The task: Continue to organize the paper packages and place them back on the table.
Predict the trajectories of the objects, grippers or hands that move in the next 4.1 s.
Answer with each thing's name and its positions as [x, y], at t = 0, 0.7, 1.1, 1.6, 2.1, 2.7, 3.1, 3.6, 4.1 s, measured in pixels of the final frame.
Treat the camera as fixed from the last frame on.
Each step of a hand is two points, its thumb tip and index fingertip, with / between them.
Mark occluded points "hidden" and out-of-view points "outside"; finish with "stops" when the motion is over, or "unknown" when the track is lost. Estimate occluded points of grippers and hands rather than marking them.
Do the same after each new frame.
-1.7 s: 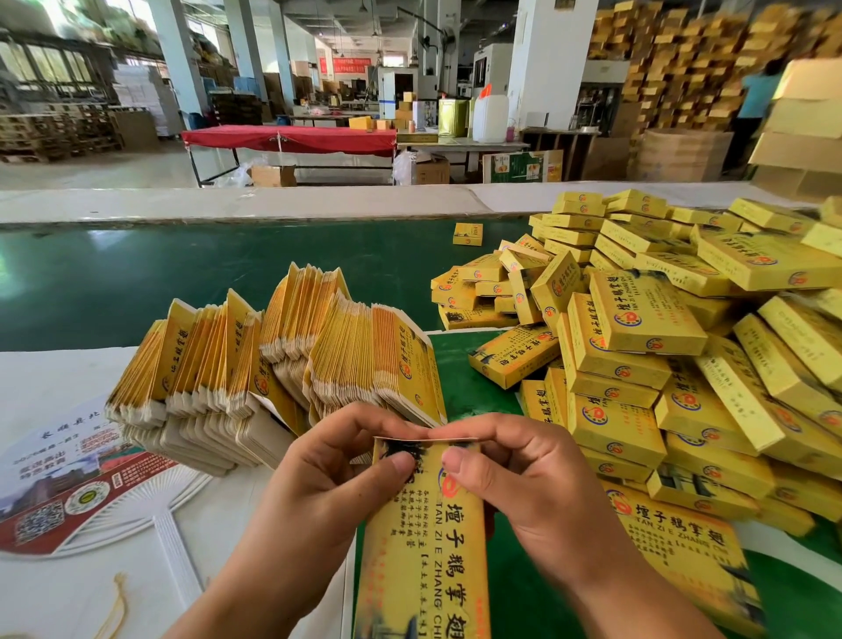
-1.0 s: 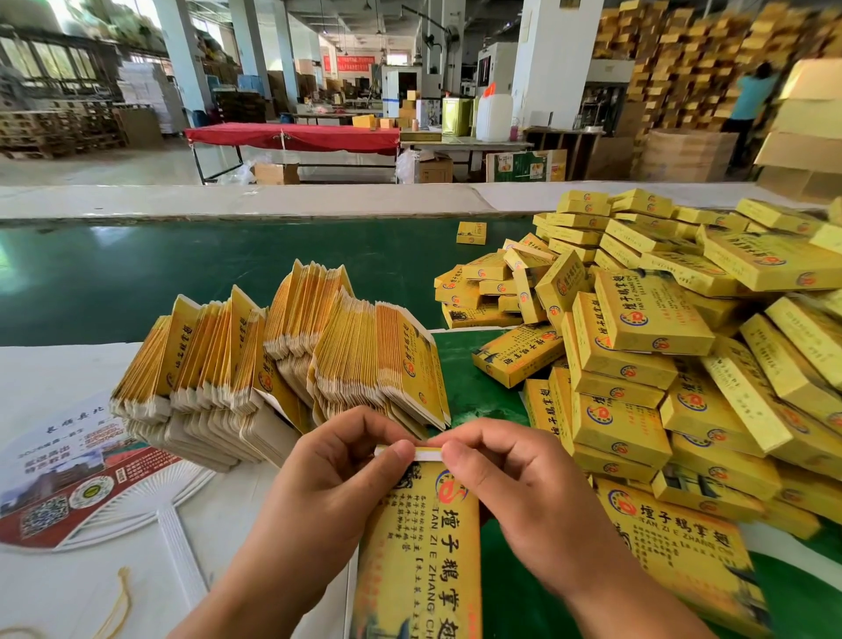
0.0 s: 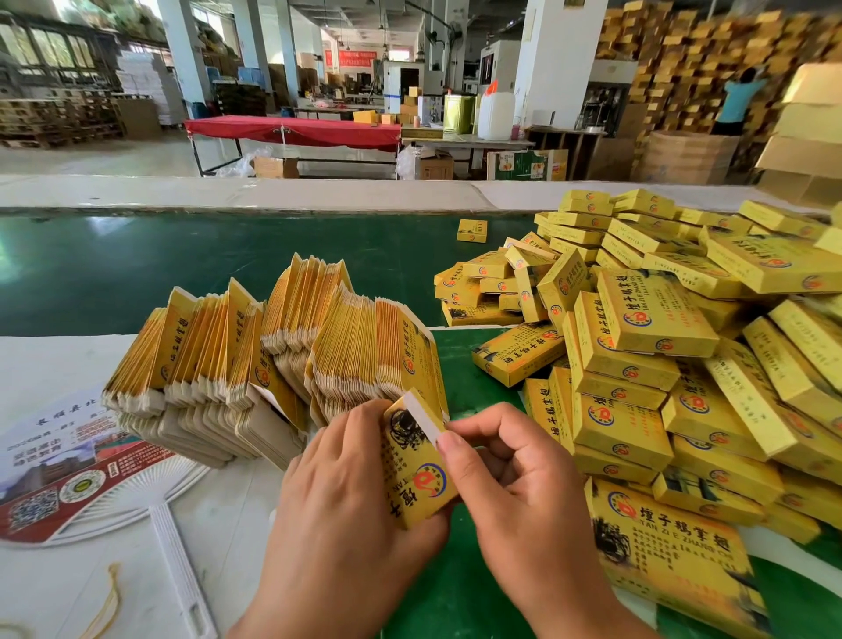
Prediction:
yellow printed paper box: [401, 474] [406, 478] [411, 491] [403, 477] [395, 468] [439, 466] [409, 500] [416, 490] [413, 485]
left hand: [454, 512]/[408, 416] [452, 527]/[419, 415] [455, 544]/[426, 416] [442, 512]/[396, 391] [452, 500]/[385, 376] [453, 519]/[448, 439] [431, 473]/[401, 416] [411, 461]/[397, 449] [414, 455]/[396, 465]
right hand: [440, 442]/[439, 445] [451, 434]/[457, 454] [441, 444]/[445, 450] [422, 464]/[404, 399] [425, 458]/[408, 413] [479, 423]/[465, 452] [439, 469]/[427, 419] [449, 452]/[436, 412] [450, 448]/[458, 384]

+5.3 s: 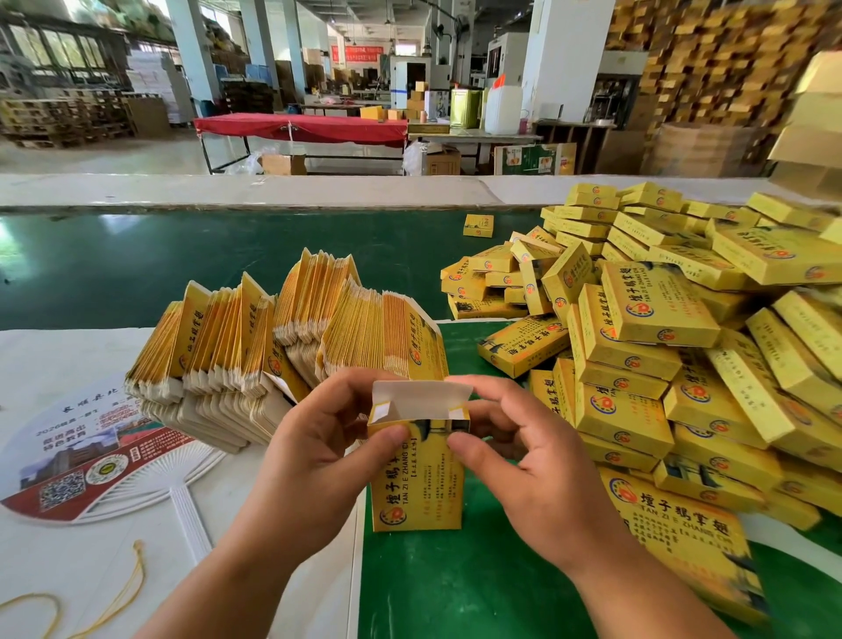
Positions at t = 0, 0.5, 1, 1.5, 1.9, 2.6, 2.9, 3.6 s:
yellow printed paper box: [418, 468] [417, 471] [421, 450] [424, 460] [423, 463] [425, 469] [429, 467] [419, 462]
left hand: [403, 434]/[409, 396] [403, 426]/[406, 418] [455, 453]/[409, 379] [473, 507]/[436, 405] [472, 521]/[439, 412] [482, 531]/[454, 417] [479, 528]/[451, 417] [457, 487]/[422, 389]
right hand: [450, 437]/[445, 378] [456, 429]/[439, 416] [447, 426]/[458, 421] [450, 420]/[447, 430] [460, 417]/[453, 429] [461, 421]/[441, 408] [457, 424]/[442, 406] [421, 450]/[406, 387]

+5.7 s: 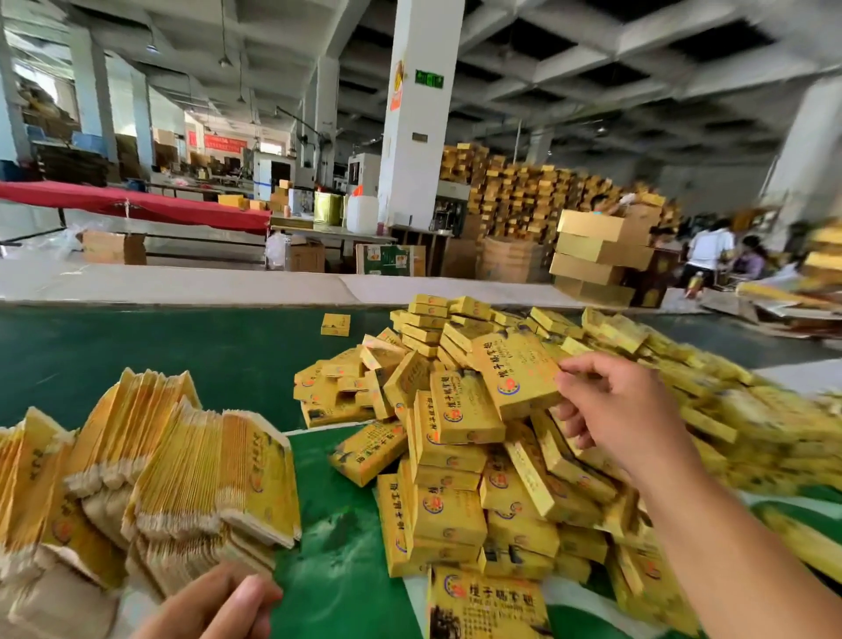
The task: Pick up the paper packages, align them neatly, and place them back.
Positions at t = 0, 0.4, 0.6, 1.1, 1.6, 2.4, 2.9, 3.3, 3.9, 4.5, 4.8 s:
yellow printed paper box: [267, 476] [267, 476] [267, 476] [267, 476] [261, 478] [301, 458] [258, 535] [201, 636] outside outside outside

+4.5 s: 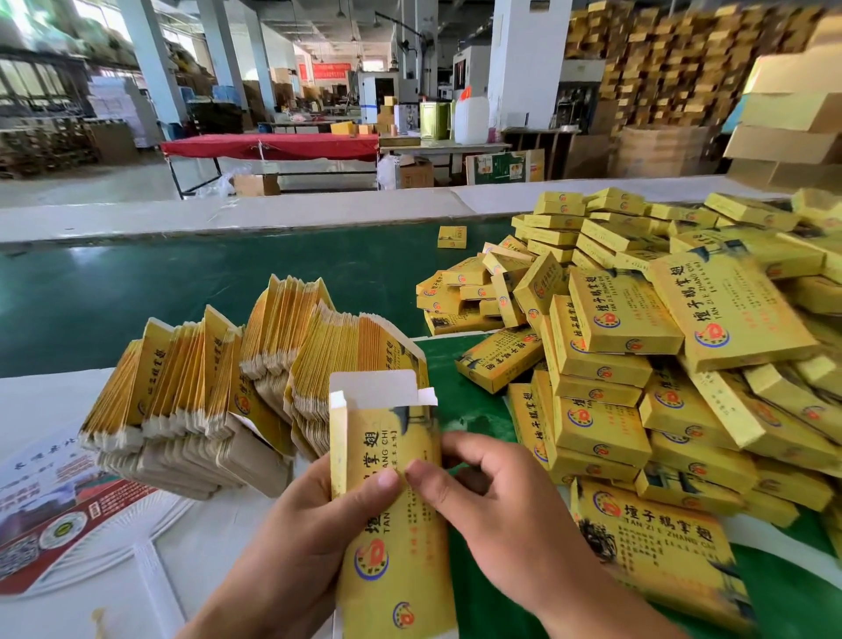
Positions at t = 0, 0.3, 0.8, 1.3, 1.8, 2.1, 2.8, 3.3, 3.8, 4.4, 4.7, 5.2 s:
yellow printed paper box: [391, 520] [401, 522] [420, 529] [426, 523] [426, 518] [418, 519] [423, 537] [440, 547] [421, 550] [436, 552] [420, 553] [415, 524]
left hand: [416, 512]/[428, 469] [418, 481]/[417, 483] [377, 433]/[408, 468] [399, 466]/[416, 459] [410, 471]/[428, 459] [391, 469]/[419, 460] [415, 483]/[382, 422] [404, 486]/[383, 509] [405, 481]/[388, 428] [379, 450]/[383, 479] [395, 470]/[391, 470] [449, 511]/[396, 439]
right hand: [409, 474]/[398, 466] [419, 463]/[429, 507] [445, 431]/[466, 499] [451, 434]/[451, 489] [436, 444]/[428, 384] [434, 461]/[426, 404] [451, 459]/[454, 475] [442, 465]/[457, 484] [429, 472]/[403, 431] [426, 466]/[406, 454] [431, 465]/[411, 468] [441, 442]/[441, 446]

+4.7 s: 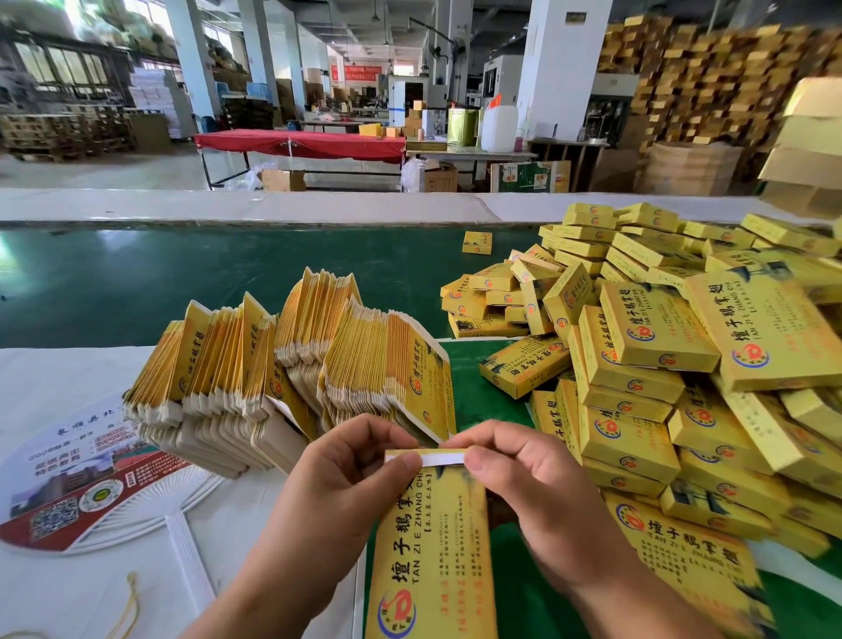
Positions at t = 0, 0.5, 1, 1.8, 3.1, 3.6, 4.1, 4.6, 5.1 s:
yellow printed paper box: [433, 551] [434, 520] [427, 494] [424, 486] [437, 492] [434, 492] [435, 501] [428, 501] [428, 502]
left hand: [425, 463]/[421, 463] [480, 507]/[428, 433] [472, 543]/[434, 440] [493, 549]/[430, 393] [418, 467]/[408, 437] [413, 456]/[406, 459] [419, 461]/[414, 462] [409, 459]/[397, 383] [411, 461]/[411, 434]
right hand: [464, 461]/[440, 463] [473, 440]/[471, 444] [462, 439]/[464, 459] [452, 455]/[439, 429] [461, 457]/[450, 427] [457, 457]/[473, 403] [459, 456]/[457, 455] [450, 461]/[473, 418] [452, 461]/[451, 426]

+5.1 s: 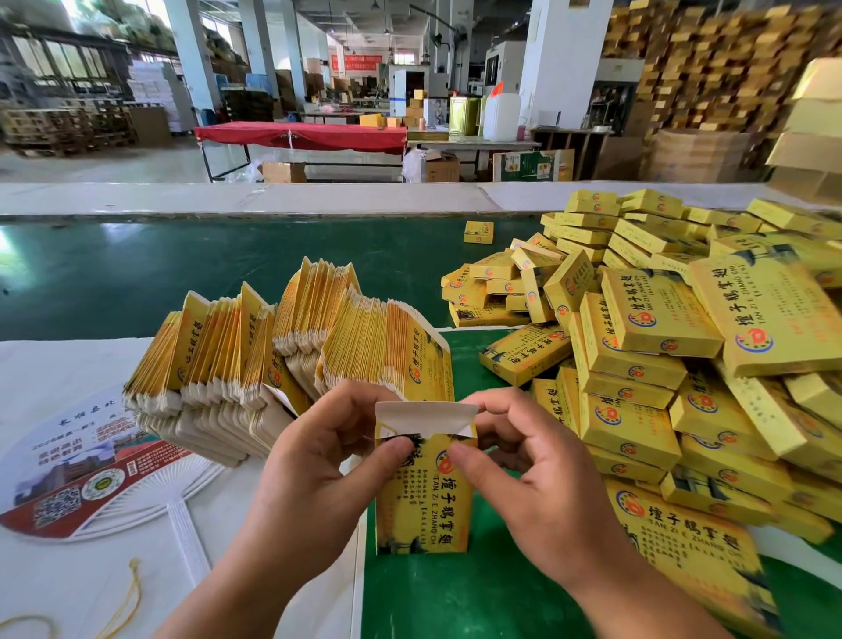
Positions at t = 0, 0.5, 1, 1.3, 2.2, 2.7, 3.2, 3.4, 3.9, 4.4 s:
yellow printed paper box: [425, 489] [422, 494] [420, 495] [421, 495] [427, 469] [428, 463] [415, 462] [416, 458] [429, 454] [451, 468]
left hand: [408, 448]/[408, 421] [404, 446]/[413, 438] [410, 445]/[411, 431] [405, 440]/[412, 433] [484, 518]/[429, 404] [459, 519]/[425, 397] [448, 482]/[402, 391] [442, 481]/[416, 370] [473, 490]/[421, 392] [425, 458]/[429, 422]
right hand: [449, 448]/[448, 413] [451, 465]/[449, 432] [437, 466]/[445, 431] [448, 456]/[447, 428] [445, 437]/[458, 446] [468, 423]/[469, 445] [437, 449]/[431, 440] [426, 457]/[418, 409] [457, 425]/[456, 400] [479, 429]/[477, 418]

